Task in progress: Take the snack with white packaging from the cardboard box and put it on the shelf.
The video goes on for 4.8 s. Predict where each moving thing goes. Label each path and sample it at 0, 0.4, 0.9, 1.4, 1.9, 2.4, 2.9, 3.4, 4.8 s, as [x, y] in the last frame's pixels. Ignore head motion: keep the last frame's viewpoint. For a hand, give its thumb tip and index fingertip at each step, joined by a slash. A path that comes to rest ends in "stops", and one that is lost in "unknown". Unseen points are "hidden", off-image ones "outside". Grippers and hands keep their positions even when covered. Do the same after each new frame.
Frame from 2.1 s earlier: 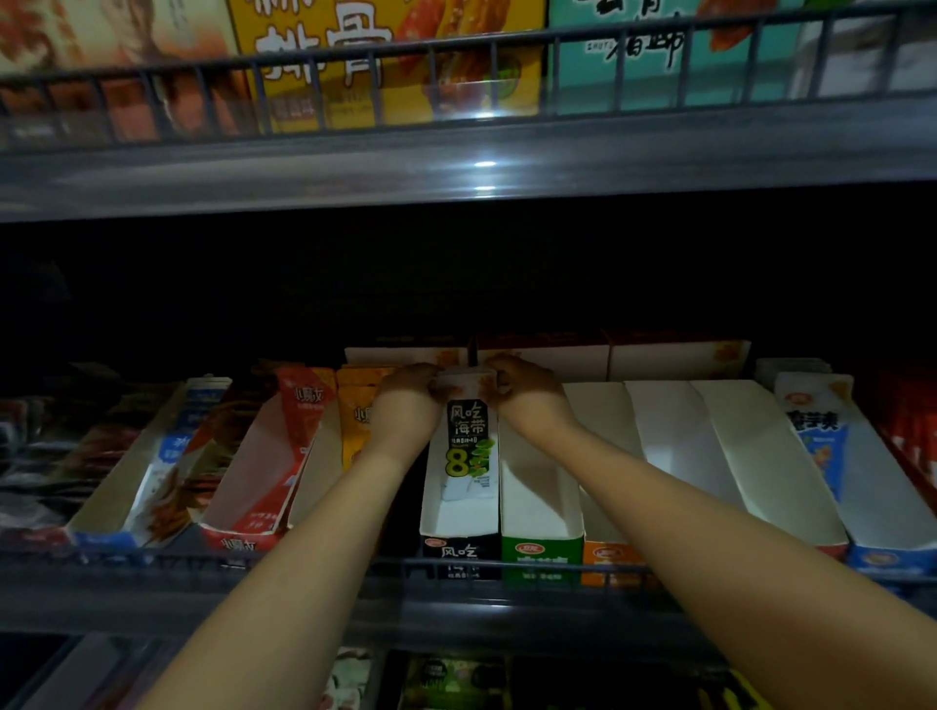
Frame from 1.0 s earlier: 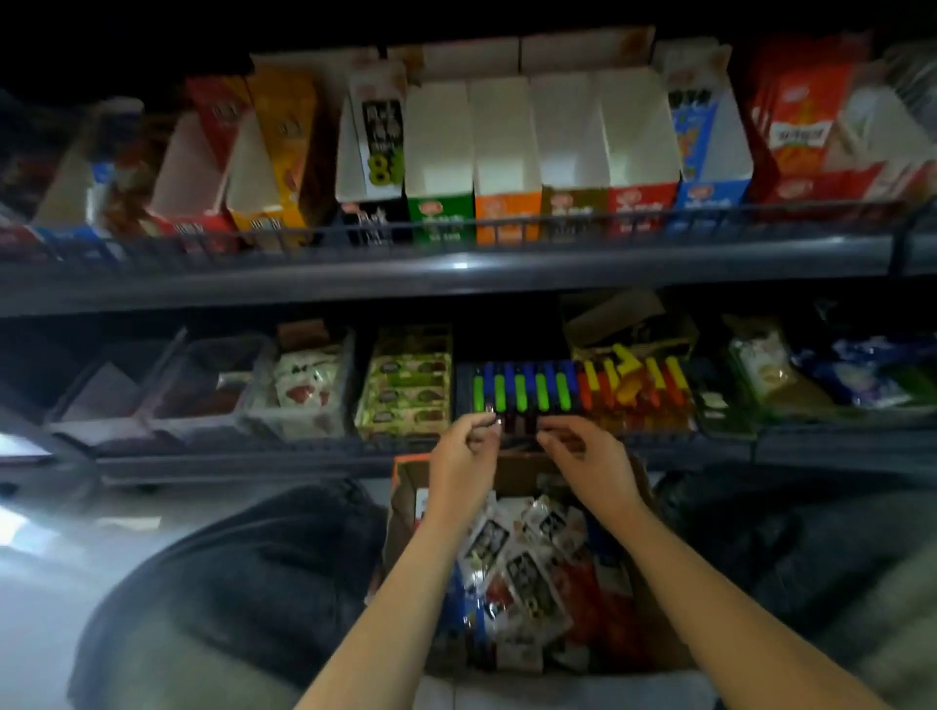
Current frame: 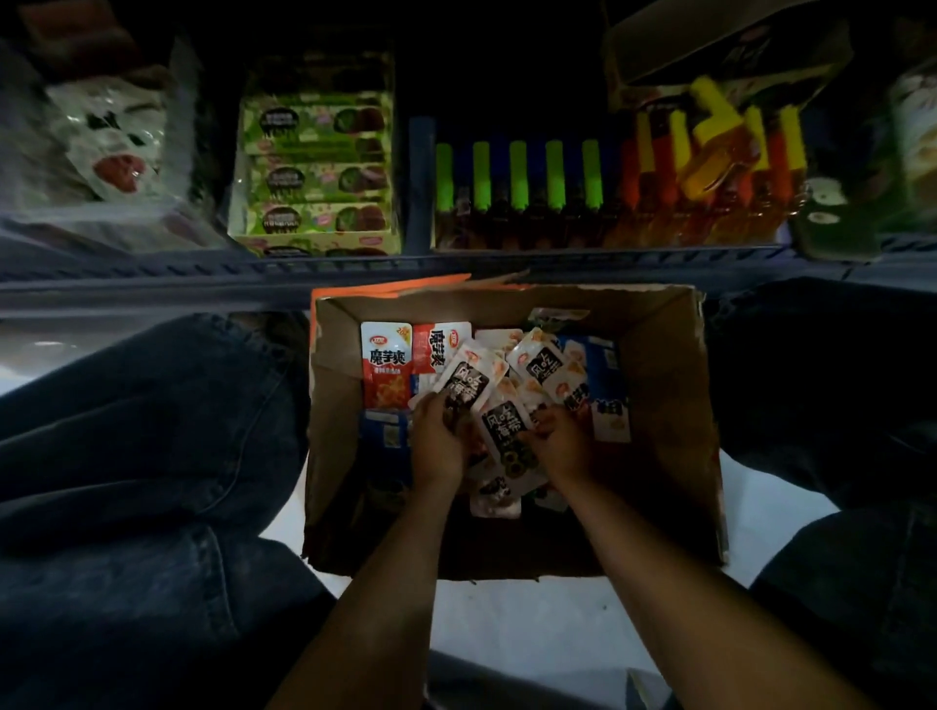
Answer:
stack of white seaweed snack packets: [463, 389] [465, 394] [461, 374] [479, 387] [508, 408] [476, 396] [477, 388] [459, 391] hidden
left hand: [464, 412]/[452, 392] [455, 410]/[442, 387] [449, 381]/[442, 382] [469, 381]/[457, 386] [498, 403]/[495, 394] [469, 392]/[463, 386] [470, 386]/[464, 379] [453, 379]/[447, 373] unknown
right hand: [514, 436]/[534, 422] [504, 434]/[538, 422] [506, 442]/[518, 444] [545, 405]/[549, 406] [516, 399]/[523, 397] [551, 363]/[552, 350] [539, 361]/[545, 361] [570, 323]/[578, 339] unknown

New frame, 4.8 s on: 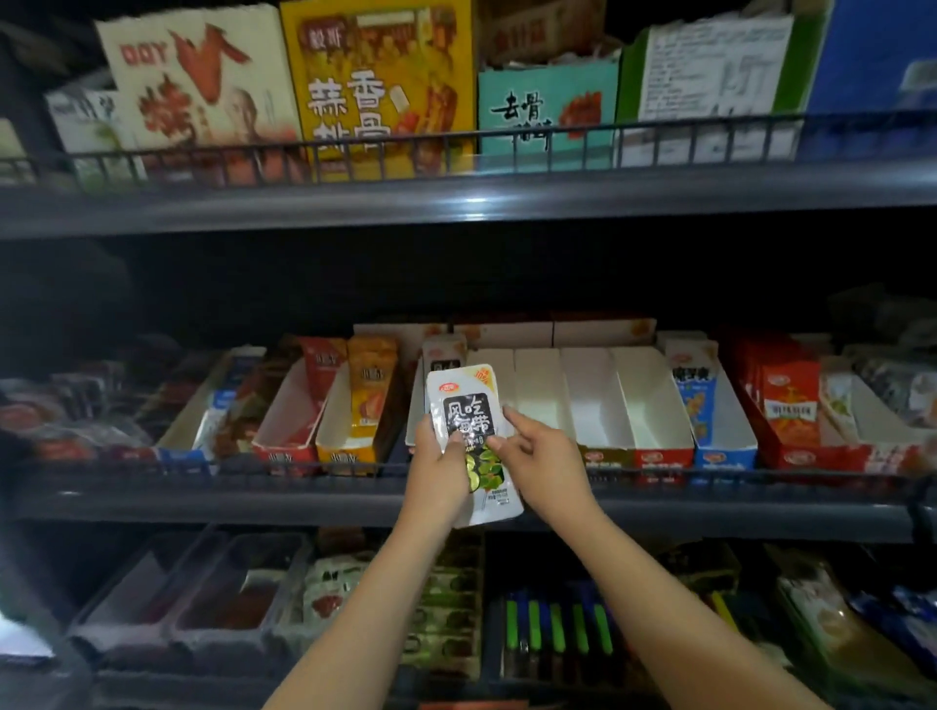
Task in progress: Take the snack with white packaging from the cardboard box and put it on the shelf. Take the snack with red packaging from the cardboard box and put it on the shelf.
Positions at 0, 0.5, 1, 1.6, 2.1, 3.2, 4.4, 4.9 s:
stack of white seaweed snack packets: [474, 444] [437, 345] [440, 370] [445, 391] stops
left hand: [453, 424]/[449, 402] [424, 339]/[418, 330] [423, 360]/[422, 351] [432, 366]/[424, 366] [438, 382]/[426, 353] outside outside outside
right hand: [486, 430]/[498, 396] [445, 343]/[453, 334] [451, 360]/[453, 361] [463, 361]/[462, 362] [463, 386]/[476, 360] outside outside outside

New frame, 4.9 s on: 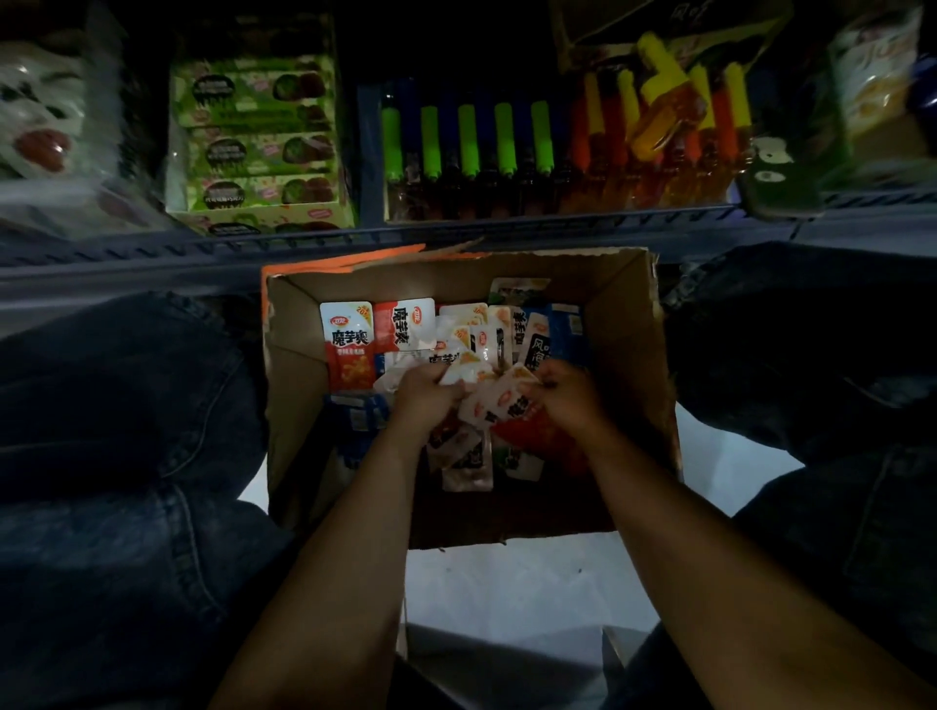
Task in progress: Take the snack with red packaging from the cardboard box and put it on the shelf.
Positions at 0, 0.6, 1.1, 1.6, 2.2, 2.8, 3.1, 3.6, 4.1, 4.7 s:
stack of red konjac snack packets: [512, 410] [511, 315] [556, 215] [597, 157] [584, 176] [492, 117] [484, 25] hidden hidden hidden
left hand: [469, 381]/[465, 371] [419, 230]/[418, 213] [489, 97]/[485, 37] [558, 75]/[539, 82] [578, 103]/[577, 108] outside/[482, 4] outside unknown
right hand: [516, 382]/[528, 381] [487, 223]/[520, 242] outside/[637, 46] outside outside/[686, 7] [556, 2]/outside outside unknown

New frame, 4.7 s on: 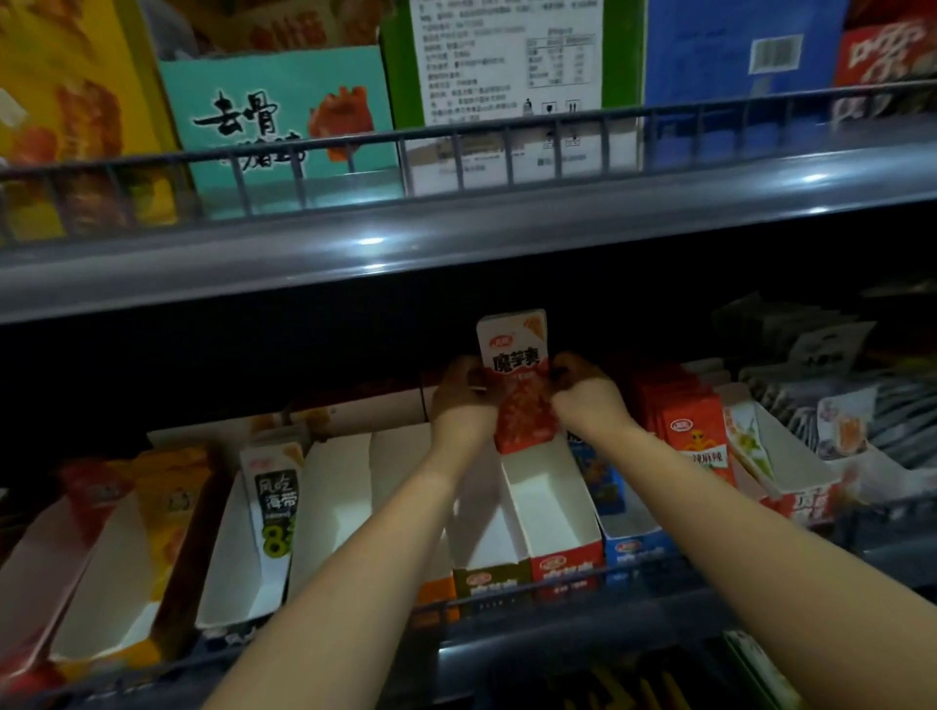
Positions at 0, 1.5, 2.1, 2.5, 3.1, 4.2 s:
stack of red konjac snack packets: [518, 381] [529, 447] [529, 447] hidden hidden hidden
left hand: [501, 374]/[493, 368] [522, 461]/[500, 428] outside outside outside outside
right hand: [541, 385]/[536, 372] [567, 478]/[568, 449] outside outside outside outside

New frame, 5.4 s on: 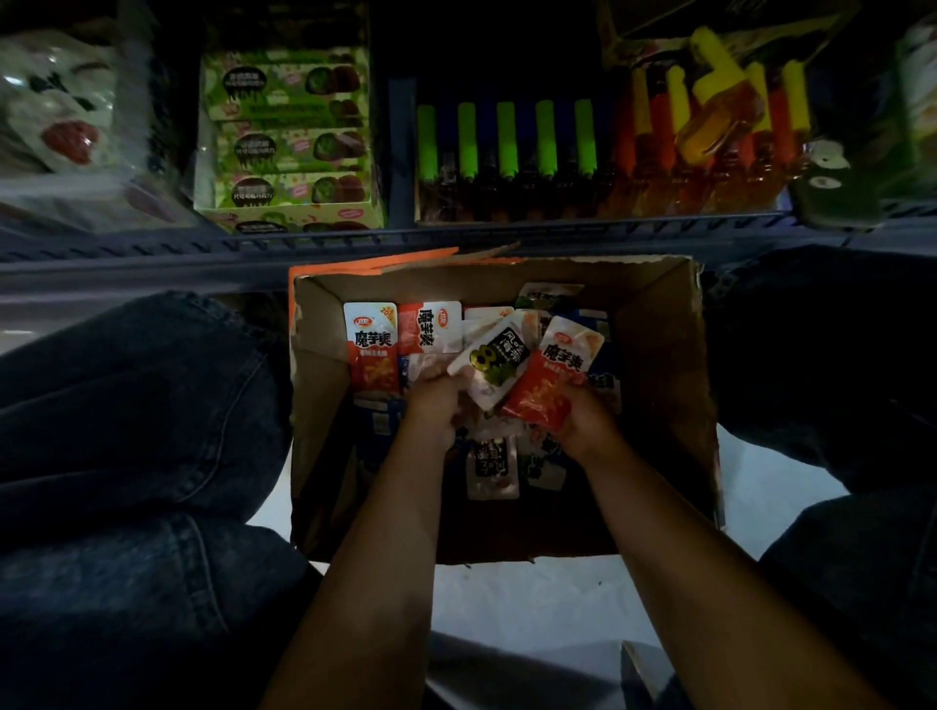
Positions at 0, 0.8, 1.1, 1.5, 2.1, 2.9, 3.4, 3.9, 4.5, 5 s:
red konjac snack packet: [553, 373] [542, 380] [557, 377] [565, 386] [601, 351] [795, 139] [773, 113] [850, 93] [722, 164] [821, 61]
stack of white seaweed snack packets: [495, 359] [508, 395] [522, 395] [534, 404] [556, 367] [657, 196] [631, 186] [688, 169] [577, 215] [586, 138]
left hand: [469, 373]/[466, 363] [496, 375]/[498, 373] [480, 372]/[487, 336] [494, 374]/[489, 337] [516, 324]/[505, 327] [440, 80]/[475, 101] [553, 46]/[515, 84] outside [662, 29]/[639, 37] [580, 88]/outside
right hand: [554, 378]/[546, 370] [549, 378]/[548, 369] [560, 372]/[568, 361] [570, 381]/[577, 365] [612, 351]/[615, 326] [813, 107]/[793, 48] [793, 75]/[811, 5] [858, 59]/outside [758, 99]/[752, 27] outside

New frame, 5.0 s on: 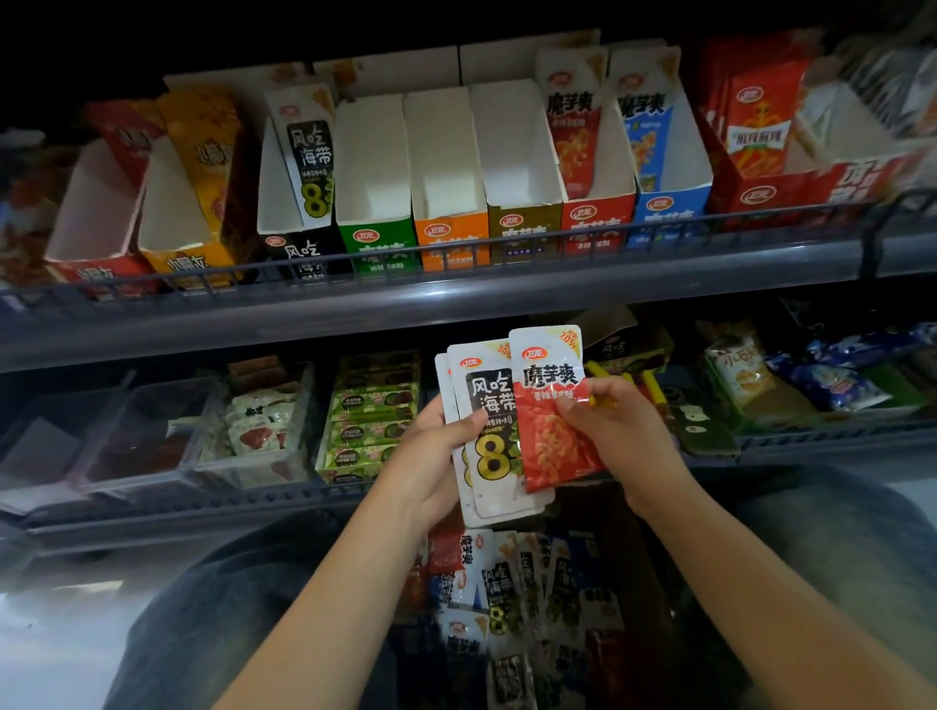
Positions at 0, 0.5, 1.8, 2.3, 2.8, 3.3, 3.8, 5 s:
red konjac snack packet: [553, 407] [540, 309] [585, 82] [573, 140] [571, 123] [569, 110] stops
stack of white seaweed snack packets: [492, 430] [487, 341] [506, 114] [506, 120] [511, 114] [412, 102] [283, 46] [307, 165]
left hand: [487, 418]/[496, 389] [496, 297]/[497, 279] [501, 77]/[485, 77] [498, 86]/[484, 82] [500, 81]/[500, 77] [379, 28]/[377, 25] outside [292, 124]/[258, 121]
right hand: [558, 387]/[569, 383] [555, 282]/[575, 264] [605, 77]/[612, 56] [606, 73]/[591, 76] [562, 41]/[558, 44] [414, 53]/[430, 44] [295, 24]/[311, 13] [327, 107]/[338, 104]

